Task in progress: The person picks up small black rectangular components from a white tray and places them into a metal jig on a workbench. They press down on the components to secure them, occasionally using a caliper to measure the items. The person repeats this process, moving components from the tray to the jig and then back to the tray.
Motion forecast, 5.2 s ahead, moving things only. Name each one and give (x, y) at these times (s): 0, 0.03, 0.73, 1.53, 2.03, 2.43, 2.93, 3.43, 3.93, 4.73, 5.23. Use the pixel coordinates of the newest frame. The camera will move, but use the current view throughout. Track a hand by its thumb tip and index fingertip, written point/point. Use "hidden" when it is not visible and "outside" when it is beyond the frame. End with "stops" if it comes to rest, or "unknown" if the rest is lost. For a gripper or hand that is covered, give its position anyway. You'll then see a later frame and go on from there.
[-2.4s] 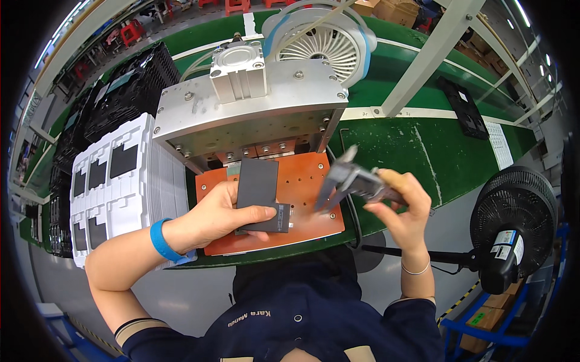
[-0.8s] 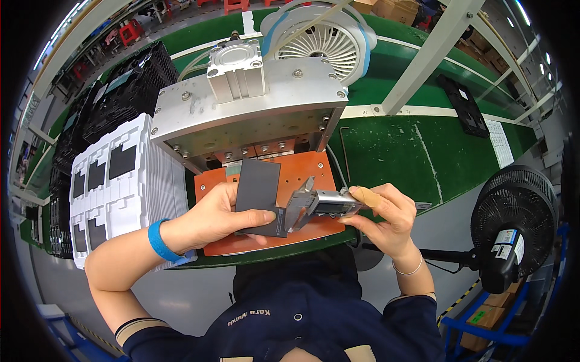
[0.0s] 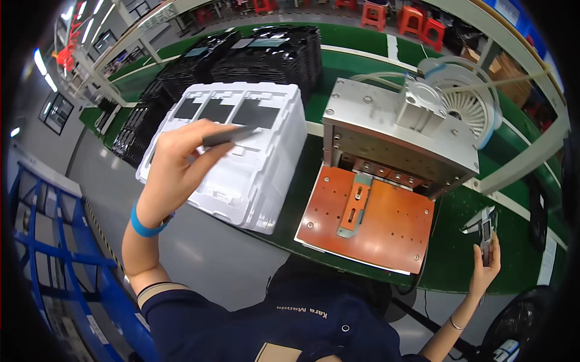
silver digital caliper: (486, 232) (484, 230) (470, 230) stops
black L-shaped flat component: (230, 135) (223, 141) (230, 175) (230, 175) (232, 172) (182, 129) (176, 128) hidden hidden hidden hidden
white plastic tray of black components: (223, 152) (223, 152) (223, 152) (211, 139) (201, 134) (147, 133) (154, 150) (158, 158) (167, 152) (151, 154) (151, 154)
black L-shaped flat component: hidden hidden hidden hidden hidden (253, 120) (253, 120) (253, 120) (253, 120) (254, 112) (398, 214)
black L-shaped flat component: hidden hidden hidden hidden hidden hidden (197, 111) (197, 111) (197, 111) (201, 115) (230, 132)
left hand: (236, 156)/(246, 146) (220, 161)/(234, 148) (153, 141)/(150, 135) (176, 108)/(170, 118) (160, 99)/(164, 103) (108, 149)/(117, 148) (132, 176)/(137, 173) (152, 181)/(152, 189) (154, 178)/(153, 184) (208, 99)/(203, 102) (243, 105)/(229, 117)
right hand: (477, 246)/(492, 231) (475, 245)/(489, 231) (467, 236)/(477, 228) (454, 238)/(461, 226) (373, 251)/(378, 235) (378, 253)/(382, 235) (383, 247)/(388, 231) (385, 243)/(391, 228) (380, 244)/(385, 228) (257, 129)/(274, 105) (399, 228)/(409, 205)

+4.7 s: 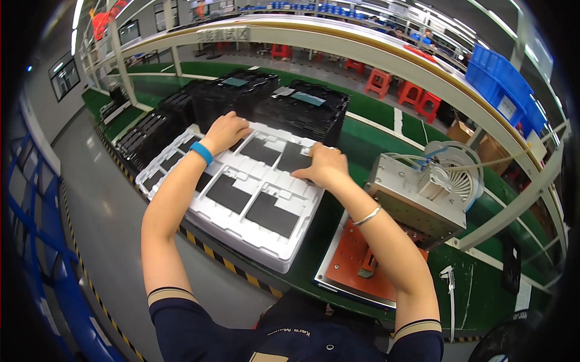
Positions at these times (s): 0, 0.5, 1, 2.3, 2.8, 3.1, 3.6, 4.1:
black L-shaped flat component: (295, 158) (411, 258) (392, 264) (393, 255) (391, 255) (391, 253) (398, 258) (350, 237)
black L-shaped flat component: (236, 143) (274, 170) stops
left hand: (249, 131)/(242, 131) (293, 150)/(274, 156) (349, 293)/(376, 271) (356, 299)/(378, 262) (354, 298)/(376, 265) (358, 296)/(378, 263) (384, 262)/(377, 256) (342, 232)/(342, 234)
right hand: (295, 174)/(313, 157) (407, 270)/(415, 254) (391, 263)/(393, 252) (387, 275)/(395, 260) (386, 278)/(395, 263) (387, 275)/(395, 261) (395, 276)/(407, 265) (372, 243)/(373, 235)

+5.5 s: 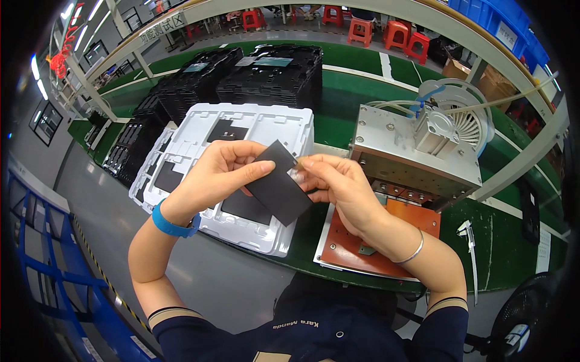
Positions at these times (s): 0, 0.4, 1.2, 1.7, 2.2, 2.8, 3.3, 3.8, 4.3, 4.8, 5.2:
black L-shaped flat component: (279, 185) (322, 212) (344, 223) (272, 215) (181, 124) (195, 129) stops
black L-shaped flat component: (237, 152) (237, 152) (237, 152) (237, 152) (237, 152) (226, 154) (231, 143) (401, 236) (392, 240) stops
left hand: (271, 165)/(277, 162) (338, 195)/(334, 196) (374, 206)/(365, 206) (290, 194)/(288, 195) (167, 111)/(173, 109) (184, 117)/(178, 115) (187, 113)/(198, 113) (340, 247)/(358, 218) (344, 289)/(382, 253) stops
right hand: (304, 161)/(290, 168) (357, 200)/(336, 211) (411, 214)/(396, 211) (393, 235)/(395, 220) (428, 218)/(431, 209) (240, 174)/(239, 149) (248, 152)/(245, 142) (410, 240)/(411, 229) (395, 238)/(392, 220) (399, 234)/(396, 219) (398, 235)/(391, 217)

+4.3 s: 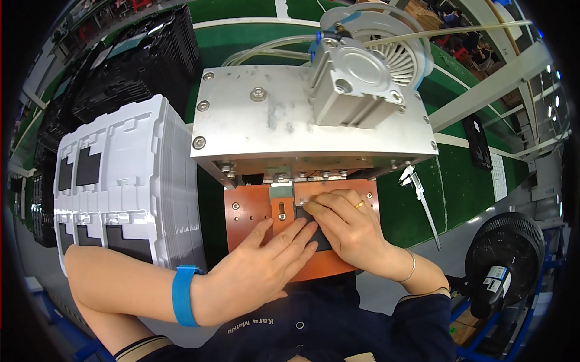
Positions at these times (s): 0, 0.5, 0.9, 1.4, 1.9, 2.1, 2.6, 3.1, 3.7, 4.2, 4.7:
black L-shaped flat component: (316, 230) (314, 226) (315, 227) (318, 228) (313, 208) (313, 208) (314, 207) (314, 207) (315, 207) (346, 218) (333, 243)
left hand: (280, 294)/(309, 245) (276, 293)/(306, 246) (278, 292)/(308, 246) (281, 299)/(304, 244) (286, 287)/(306, 229) (284, 288)/(306, 231) (286, 286)/(305, 230) (285, 283)/(306, 227) (291, 284)/(312, 234) (300, 290)/(312, 255) (325, 258)/(314, 245)
right hand: (321, 222)/(311, 203) (325, 215)/(315, 200) (324, 217)/(306, 201) (329, 251)/(328, 226) (325, 232)/(328, 211) (325, 235)/(327, 214) (325, 234)/(328, 212) (324, 232)/(329, 212) (326, 229)/(329, 209) (357, 212)/(366, 198) (354, 240)/(361, 223)

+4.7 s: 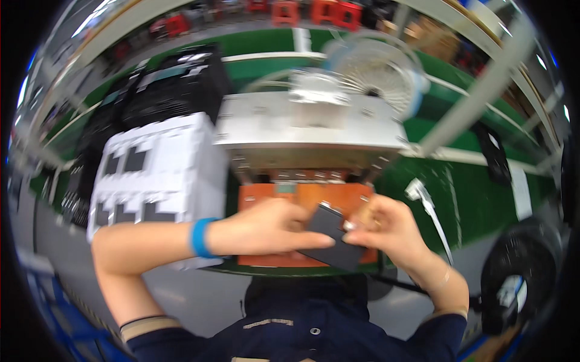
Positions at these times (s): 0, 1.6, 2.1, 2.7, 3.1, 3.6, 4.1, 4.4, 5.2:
black L-shaped flat component: (332, 238) (172, 156) stops
black L-shaped flat component: (135, 159) (112, 142) (342, 214) (316, 227) (316, 229) (321, 229) (319, 208) stops
black L-shaped flat component: (124, 214) (132, 217) (146, 200) (165, 178) stops
left hand: (319, 244)/(314, 237) (132, 194)/(127, 201) (189, 147)/(178, 153) (284, 287)/(308, 242) (282, 292)/(306, 245) (284, 292)/(307, 243) (290, 278)/(306, 224) stops
right hand: (348, 235)/(356, 220) (132, 146)/(126, 135) (342, 225)/(344, 204) (323, 220)/(312, 206) (321, 220)/(309, 204) (330, 252)/(333, 226) (329, 232)/(331, 211) stops

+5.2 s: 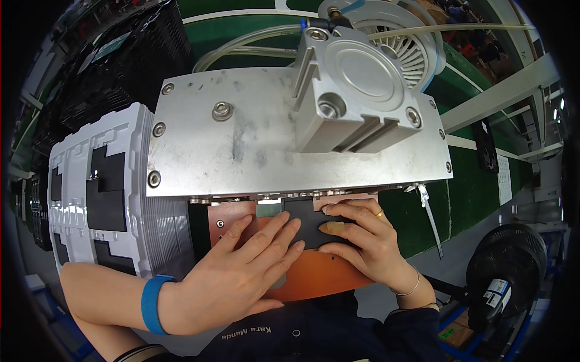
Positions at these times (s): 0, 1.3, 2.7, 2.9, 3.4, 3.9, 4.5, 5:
black L-shaped flat component: (310, 224) (53, 177) (74, 180) stops
black L-shaped flat component: (106, 209) (106, 209) (110, 208) (57, 199) (52, 237) (356, 264) (318, 247) (306, 245)
left hand: (277, 307)/(297, 249) (48, 183)/(51, 166) (125, 223)/(113, 179) (82, 208)/(58, 164) (76, 247)/(48, 212) (333, 274)/(358, 243) (286, 304)/(306, 260) (285, 306)/(306, 263)
right hand: (322, 253)/(326, 230) (474, 149)/(485, 139) (468, 143)/(477, 136) (230, 309)/(213, 304) (136, 275)/(119, 255) (425, 237)/(441, 231) (324, 250)/(318, 231) (318, 233)/(306, 212)

